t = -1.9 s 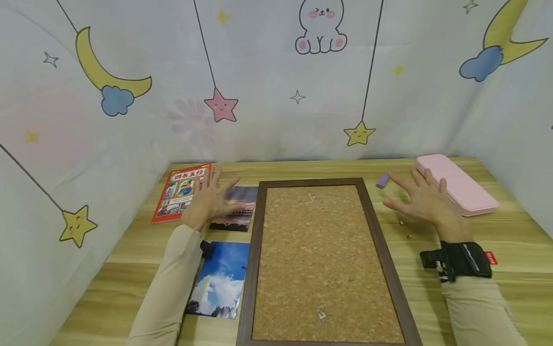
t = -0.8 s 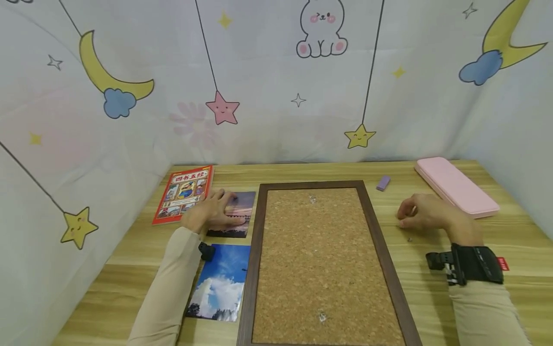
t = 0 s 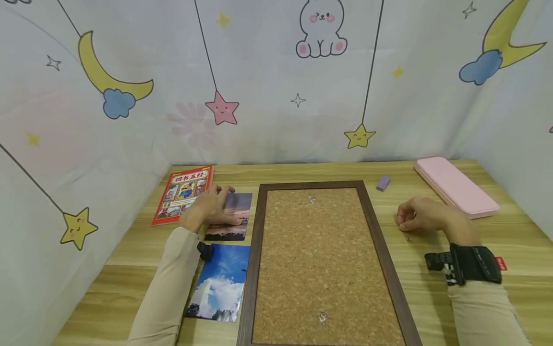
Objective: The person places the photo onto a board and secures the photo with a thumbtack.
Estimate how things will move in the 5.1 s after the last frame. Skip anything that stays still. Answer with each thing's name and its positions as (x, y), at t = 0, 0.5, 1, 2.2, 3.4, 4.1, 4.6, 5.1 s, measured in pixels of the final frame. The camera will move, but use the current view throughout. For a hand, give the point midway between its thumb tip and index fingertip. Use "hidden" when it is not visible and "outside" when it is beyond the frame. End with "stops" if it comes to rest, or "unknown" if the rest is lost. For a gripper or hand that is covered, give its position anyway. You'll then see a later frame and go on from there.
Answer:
sunset bridge photo: (229, 216) (228, 215) (229, 212) (230, 204) (261, 199) (279, 198) (289, 204) (295, 207)
small metal thumbtack: (400, 227) (400, 225) (396, 215) (386, 203) (363, 196) (348, 191) (337, 194) (332, 194)
left hand: (234, 205) (230, 197) (230, 189) (231, 180) (253, 180) (272, 180) (281, 183) (286, 187)
right hand: (392, 226) (391, 223) (390, 216) (380, 204) (358, 196) (343, 191) (332, 193) (328, 193)

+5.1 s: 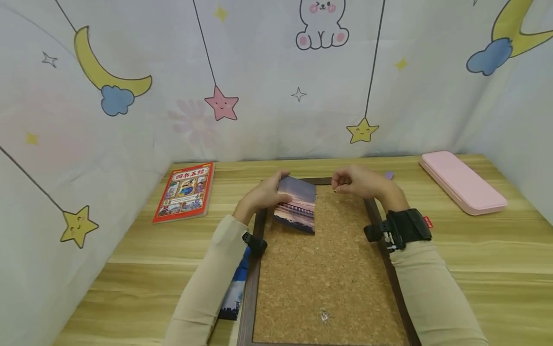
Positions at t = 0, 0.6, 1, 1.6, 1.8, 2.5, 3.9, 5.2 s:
sunset bridge photo: (296, 204) (309, 212) (314, 212) stops
small metal thumbtack: (334, 190) (332, 191) (322, 190) (312, 190) stops
left hand: (287, 183) (300, 193) (303, 194) (302, 195) (302, 196) (302, 195) (298, 196) (278, 215)
right hand: (329, 190) (328, 191) (317, 191) (307, 191) (308, 190) (308, 190) (320, 200) (359, 217)

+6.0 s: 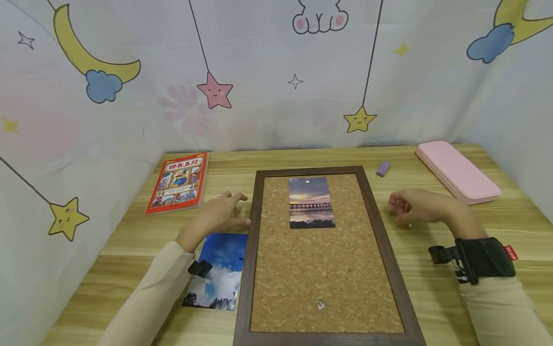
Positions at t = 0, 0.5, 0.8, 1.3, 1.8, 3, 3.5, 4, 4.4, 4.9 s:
blue sky photo: (218, 270) (218, 270) (216, 268) (209, 269) (213, 270) (277, 270) (303, 271) (315, 269) stops
small metal thumbtack: (410, 226) (410, 226) (409, 226) (406, 227) (402, 224) (371, 209) (347, 212) (333, 225) (323, 230) (312, 237)
left hand: (245, 211) (219, 237) (215, 239) (215, 239) (218, 237) (266, 234) (286, 234) (295, 234) stops
right hand: (385, 217) (400, 225) (402, 227) (400, 228) (396, 225) (363, 209) (342, 212) (329, 225) (319, 231) (308, 236)

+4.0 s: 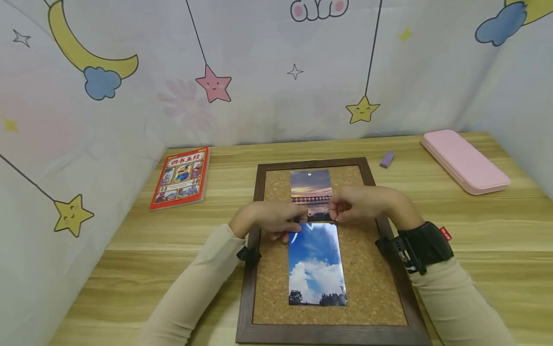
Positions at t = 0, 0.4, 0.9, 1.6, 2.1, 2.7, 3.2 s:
small metal thumbtack: (334, 219) (324, 224) (314, 231) stops
right hand: (331, 219) (320, 225) (310, 230) stops

